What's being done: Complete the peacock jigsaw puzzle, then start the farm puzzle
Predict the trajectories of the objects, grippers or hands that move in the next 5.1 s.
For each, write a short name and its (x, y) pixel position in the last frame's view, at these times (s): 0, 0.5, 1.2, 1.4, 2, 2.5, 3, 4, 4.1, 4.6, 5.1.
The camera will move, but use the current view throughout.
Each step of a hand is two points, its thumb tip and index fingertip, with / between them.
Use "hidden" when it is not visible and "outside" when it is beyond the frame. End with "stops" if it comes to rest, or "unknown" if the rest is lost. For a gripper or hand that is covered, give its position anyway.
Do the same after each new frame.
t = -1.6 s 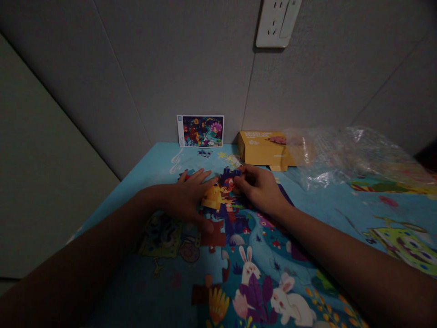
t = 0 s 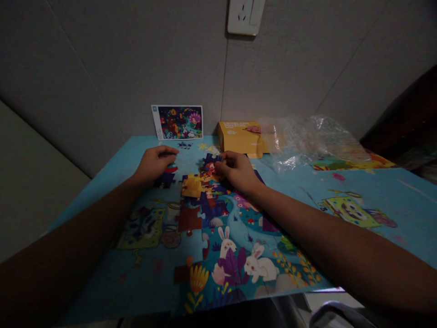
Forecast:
red-brown puzzle piece: (190, 220) (190, 220) (190, 220) (190, 220) (190, 220) (190, 220) (190, 220) (190, 220) (186, 221) (193, 245) (183, 214)
left hand: (177, 158)/(178, 154) (184, 175)/(179, 176) (185, 241)/(195, 210) (184, 245)/(194, 209) (184, 242)/(189, 207) (179, 240)/(188, 206) (183, 227)/(190, 203) (179, 239)/(186, 208) (182, 236)/(188, 208) (200, 246)/(200, 228) (185, 202)/(202, 196)

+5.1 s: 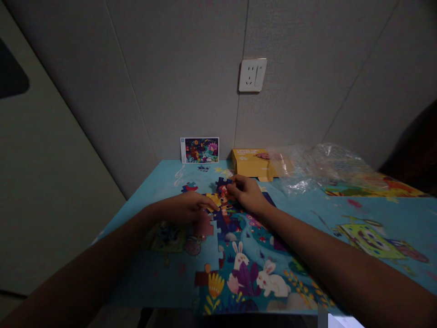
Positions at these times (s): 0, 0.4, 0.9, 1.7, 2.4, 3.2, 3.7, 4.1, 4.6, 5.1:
assembled puzzle section with rabbits and peacock: (257, 241) (257, 241) (257, 241) (257, 241) (257, 241) (257, 241) (255, 227) (256, 226) (256, 230) (256, 230)
navy puzzle piece with red animal: (223, 188) (223, 188) (213, 206) (222, 188) (221, 189) (214, 234) (217, 295) (220, 278) (216, 229) (213, 253)
red-brown puzzle piece: (203, 226) (198, 199) (198, 198) (202, 197) stops
left hand: (205, 215)/(219, 212) (197, 192)/(202, 192) (199, 193)/(201, 185) (197, 206)/(195, 183) (189, 191)/(190, 183) (190, 191)/(186, 185) (190, 191)/(186, 185) (190, 191)/(187, 185) (179, 221)/(177, 205) (190, 252)/(193, 229)
right hand: (228, 187)/(228, 189) (227, 186)/(228, 189) (217, 203)/(220, 203) (226, 187)/(228, 191) (226, 188)/(227, 191) (223, 232)/(229, 228) (235, 303)/(236, 280) (235, 282)/(235, 261) (219, 226)/(231, 219) (217, 249)/(228, 240)

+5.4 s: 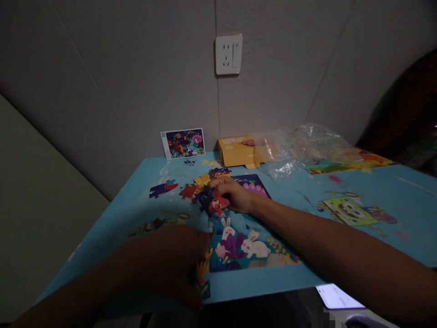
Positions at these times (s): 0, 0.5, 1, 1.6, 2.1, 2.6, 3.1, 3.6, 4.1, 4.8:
puzzle piece with yellow flower: (203, 273) (203, 253) (202, 253) (206, 252) (205, 253) (206, 252) (206, 253) stops
dark teal patterned puzzle piece: (154, 225) hidden hidden hidden hidden hidden hidden hidden (160, 236) (170, 236)
left hand: (201, 318)/(204, 265) (194, 274)/(199, 247) (198, 276)/(201, 247) (204, 277)/(205, 246) (204, 275)/(203, 247) (206, 278)/(202, 247) (210, 282)/(204, 247) (197, 250)/(189, 230) (158, 248)/(162, 227) (173, 238)/(184, 230)

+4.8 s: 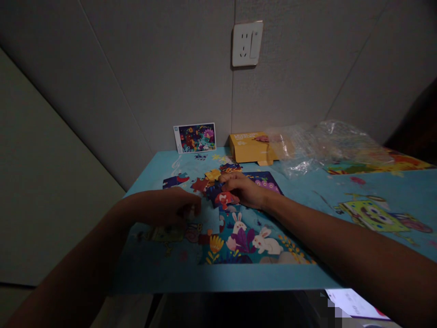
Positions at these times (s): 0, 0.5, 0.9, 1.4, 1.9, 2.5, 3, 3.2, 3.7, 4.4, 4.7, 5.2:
navy puzzle piece with red animal: (221, 196) (222, 196) (222, 196) (221, 195) (222, 195) (222, 196) (222, 196) (222, 196) (222, 196) (221, 196) (219, 198) (209, 189)
dark teal patterned puzzle piece: (182, 225) (191, 237) (192, 241) (189, 249) (193, 243) (192, 242) (191, 249) (190, 252) (188, 255) stops
left hand: (184, 227)/(194, 221) (193, 226)/(197, 220) (190, 234)/(188, 228) (186, 241)/(181, 237) (193, 236)/(208, 230) (194, 233)/(196, 227) (188, 245)/(187, 231) (186, 248)/(183, 237) (184, 249)/(183, 242) (189, 249)/(175, 239) (201, 247)/(184, 234) (213, 195)/(210, 197)
right hand: (223, 191)/(233, 190) (223, 191)/(233, 189) (223, 191)/(232, 189) (223, 191)/(231, 188) (223, 191)/(231, 188) (223, 191)/(230, 188) (223, 191)/(230, 188) (223, 191)/(231, 188) (223, 191)/(229, 189) (222, 192)/(231, 190) (220, 194)/(230, 193) (215, 187)/(223, 189)

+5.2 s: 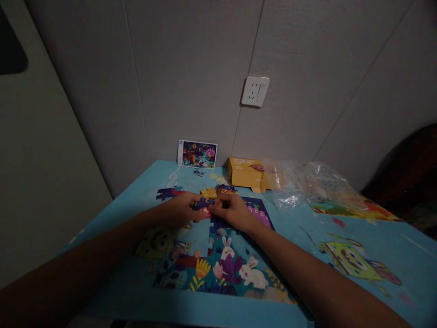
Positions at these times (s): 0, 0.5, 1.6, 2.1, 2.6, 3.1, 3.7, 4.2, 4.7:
navy puzzle piece with red animal: (205, 208) (191, 195) hidden hidden (179, 198) stops
dark blue leafy corner puzzle piece: (199, 172) (199, 172) (199, 172) (198, 181) (161, 261) (153, 261) (151, 268) stops
left hand: (207, 215)/(203, 216) (191, 195)/(185, 183) (203, 217)/(205, 199) (198, 185)/(194, 179) (165, 257)/(159, 247) (157, 259)/(143, 254) (157, 265)/(136, 259) (156, 268)/(141, 258) (157, 272)/(143, 263)
right hand: (210, 207)/(217, 210) (224, 199)/(226, 192) (194, 173)/(197, 171) (196, 185)/(204, 189) (204, 212)/(216, 224) (204, 216)/(217, 225) stops

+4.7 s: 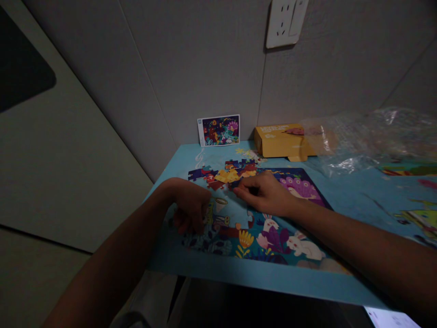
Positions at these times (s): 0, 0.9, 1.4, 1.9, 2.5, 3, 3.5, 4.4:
yellow puzzle piece: (227, 177) (227, 177) (227, 177) (228, 177) (230, 176) (228, 174) (228, 172) (230, 168)
navy and orange puzzle piece: (235, 185) (235, 185) (235, 185) (235, 185) (235, 185) (235, 185) (238, 184) (247, 174)
left hand: (202, 241)/(188, 234) (206, 239)/(192, 231) (228, 202)/(211, 204) (228, 185)/(228, 174) (230, 183)/(232, 176) (230, 181)/(230, 169) (230, 178)/(230, 168) (232, 172)/(230, 166)
right hand: (236, 191)/(252, 200) (235, 192)/(250, 200) (239, 182)/(250, 193) (240, 188)/(236, 180) (245, 181)/(238, 176) (245, 181)/(242, 176) (242, 183)/(242, 175) (246, 178)/(239, 166)

